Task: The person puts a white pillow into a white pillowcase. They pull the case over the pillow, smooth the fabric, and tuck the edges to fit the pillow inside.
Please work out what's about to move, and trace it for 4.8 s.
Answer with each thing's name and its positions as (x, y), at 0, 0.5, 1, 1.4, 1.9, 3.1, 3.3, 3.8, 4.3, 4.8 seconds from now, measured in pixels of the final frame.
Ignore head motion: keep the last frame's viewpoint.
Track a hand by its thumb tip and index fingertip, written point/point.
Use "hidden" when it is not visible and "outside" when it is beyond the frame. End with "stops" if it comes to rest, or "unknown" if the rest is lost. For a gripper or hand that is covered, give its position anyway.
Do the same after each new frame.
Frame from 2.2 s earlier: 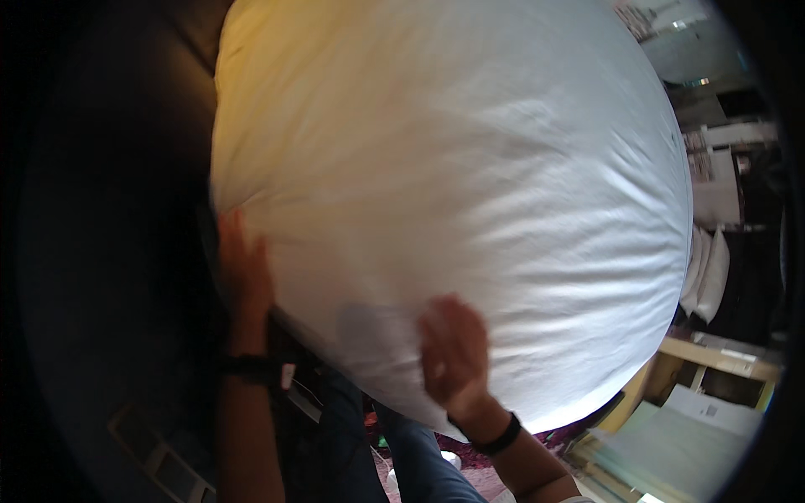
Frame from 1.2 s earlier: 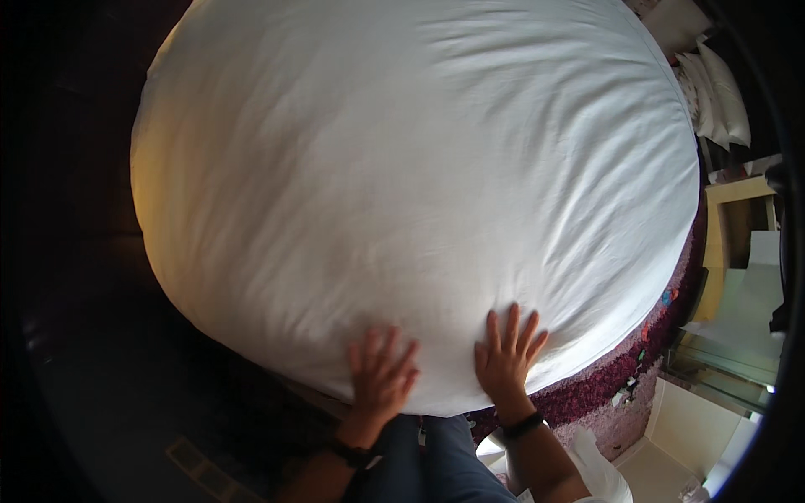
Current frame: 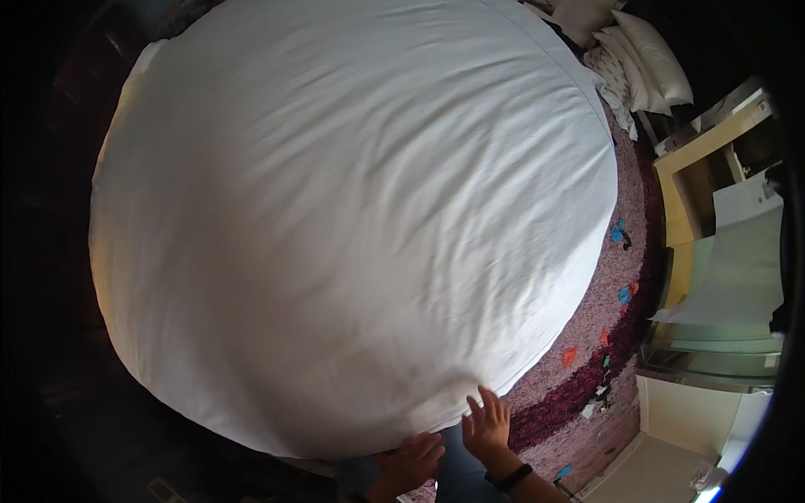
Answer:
left hand: (437, 462)/(442, 444) (484, 390)/(490, 362) (481, 338)/(469, 305) (485, 342)/(468, 307) (483, 341)/(462, 315) (568, 402)/(555, 403) outside outside outside (582, 498)/outside
right hand: (463, 417)/(469, 398) (504, 354)/(517, 326) (514, 306)/(521, 278) (499, 306)/(510, 276) (496, 315)/(507, 281) (550, 402)/(536, 398) outside outside outside outside

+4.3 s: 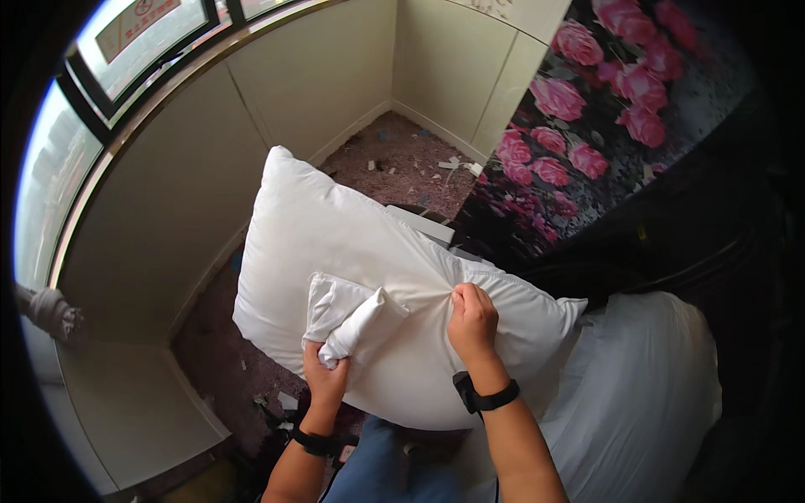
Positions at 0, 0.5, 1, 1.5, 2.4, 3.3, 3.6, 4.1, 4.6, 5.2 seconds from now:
white pillow: (396, 296) (551, 419) outside outside stops
white pillowcase: (350, 321) (397, 438) (571, 493) outside outside outside outside outside outside outside
left hand: (344, 357)/(326, 342) (395, 432)/(367, 412) (542, 496)/(556, 483) outside outside outside outside outside outside outside
right hand: (454, 294)/(455, 294) (563, 491)/(568, 492) outside outside outside unknown

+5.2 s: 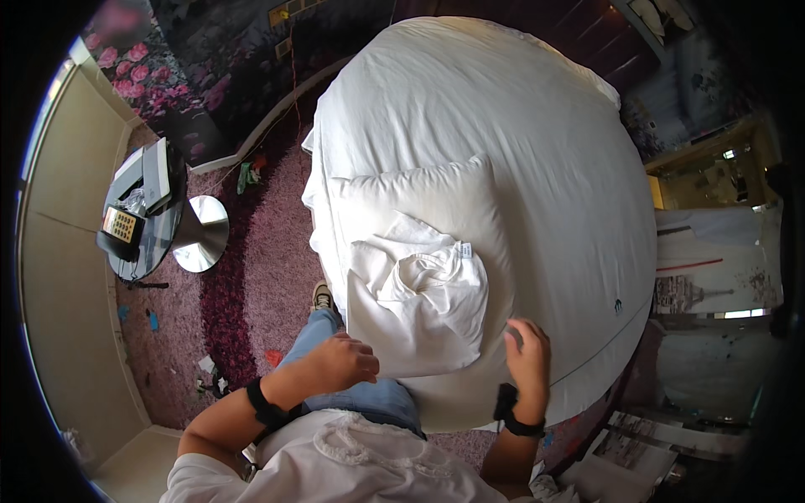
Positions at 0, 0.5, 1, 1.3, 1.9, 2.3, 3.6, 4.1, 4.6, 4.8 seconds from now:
white pillowcase: (415, 299) (412, 294) (411, 291) (411, 296) (409, 297) (461, 261) (431, 246) (428, 257) (431, 256) (433, 250)
left hand: (372, 378)/(371, 370) (371, 284)/(355, 283) (312, 285)/(319, 273) (302, 294)/(307, 292) (323, 281)/(318, 283) (425, 171)/(423, 164) (282, 239)/(280, 234) (401, 265)/(400, 252) (415, 266)/(414, 255) (416, 269)/(408, 252)
right hand: (503, 335)/(508, 322) (463, 290)/(473, 283) (536, 309)/(535, 307) (543, 325)/(545, 324) (448, 309)/(448, 304) (572, 282)/(573, 278) (581, 272)/(584, 269) (517, 301)/(536, 289) (534, 309)/(539, 302) (519, 299)/(530, 286)

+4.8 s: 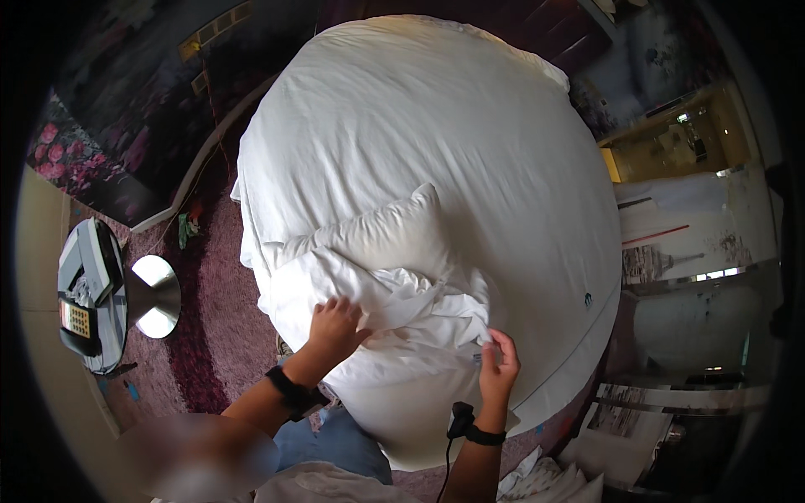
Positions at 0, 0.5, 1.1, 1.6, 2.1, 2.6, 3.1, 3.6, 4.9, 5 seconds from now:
white pillowcase: (384, 314) (374, 316) (359, 130) (334, 218) (333, 233) (353, 263) (341, 257) (341, 261) (350, 290) (338, 284)
left hand: (370, 332)/(358, 313) (414, 304)/(416, 299) (311, 11)/outside (284, 289)/(283, 278) (333, 307)/(327, 289) (336, 400)/(339, 397) (316, 317)/(309, 296) (312, 349)/(316, 343) (299, 359)/(297, 356) (298, 355)/(293, 353)
right hand: (484, 346)/(493, 331) (474, 359)/(480, 356) (551, 161)/(554, 156) (450, 256)/(448, 253) (412, 253)/(414, 246) (462, 352)/(464, 349) (410, 271)/(407, 249) (437, 285)/(432, 284) (435, 255)/(434, 251) (421, 252)/(420, 242)

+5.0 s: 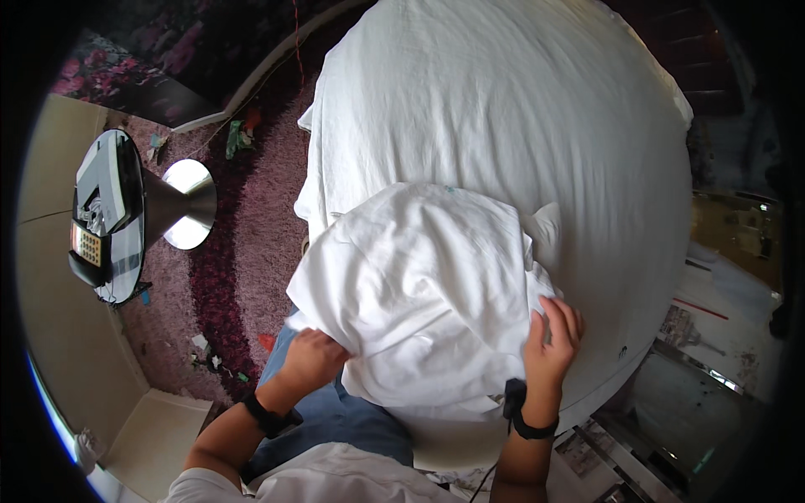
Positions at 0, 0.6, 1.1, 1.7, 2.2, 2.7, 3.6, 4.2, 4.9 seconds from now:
white pillowcase: (421, 302) (430, 301) (457, 375) (451, 377) (465, 376) (465, 387) (452, 404) (431, 313) (469, 403)
left hand: (344, 354)/(340, 353) (331, 292)/(325, 286) (387, 396)/(398, 379) (376, 420)/(374, 413) (387, 411)/(396, 402) (419, 407)/(422, 399) (379, 393)/(387, 380) (357, 248)/(352, 249) (400, 444)/(424, 426)
right hand: (534, 310)/(539, 299) (532, 297)/(529, 295) (565, 394)/(573, 387) (533, 374)/(540, 359) (560, 419)/(554, 413) (503, 386)/(503, 382) (505, 407)/(514, 398) (534, 240)/(533, 230) (591, 338)/(590, 331)

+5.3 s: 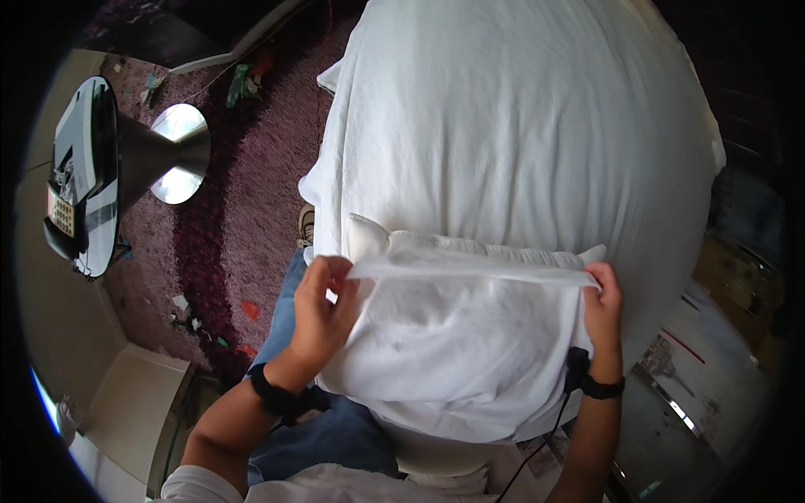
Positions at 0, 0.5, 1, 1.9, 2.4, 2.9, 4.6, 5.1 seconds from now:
white pillow: (465, 346) (465, 346) (449, 343) (455, 351) (459, 348) (467, 334) (486, 357) (447, 378)
white pillowcase: (459, 346) (445, 326) (425, 340) (444, 339) (465, 339) (479, 332) (521, 360) (516, 450)
left hand: (355, 282)/(348, 272) (351, 240)/(355, 231) (361, 256)/(384, 253) (369, 293)/(373, 282) (510, 253)/(511, 239) (542, 260)/(538, 247) (583, 313)/(581, 292) (512, 433)/(535, 417)
right hand: (588, 287)/(585, 274) (555, 264)/(553, 255) (434, 267)/(426, 245) (508, 250)/(509, 240) (576, 283)/(583, 279) (584, 283)/(571, 284) (601, 322)/(608, 316) (528, 420)/(531, 406)

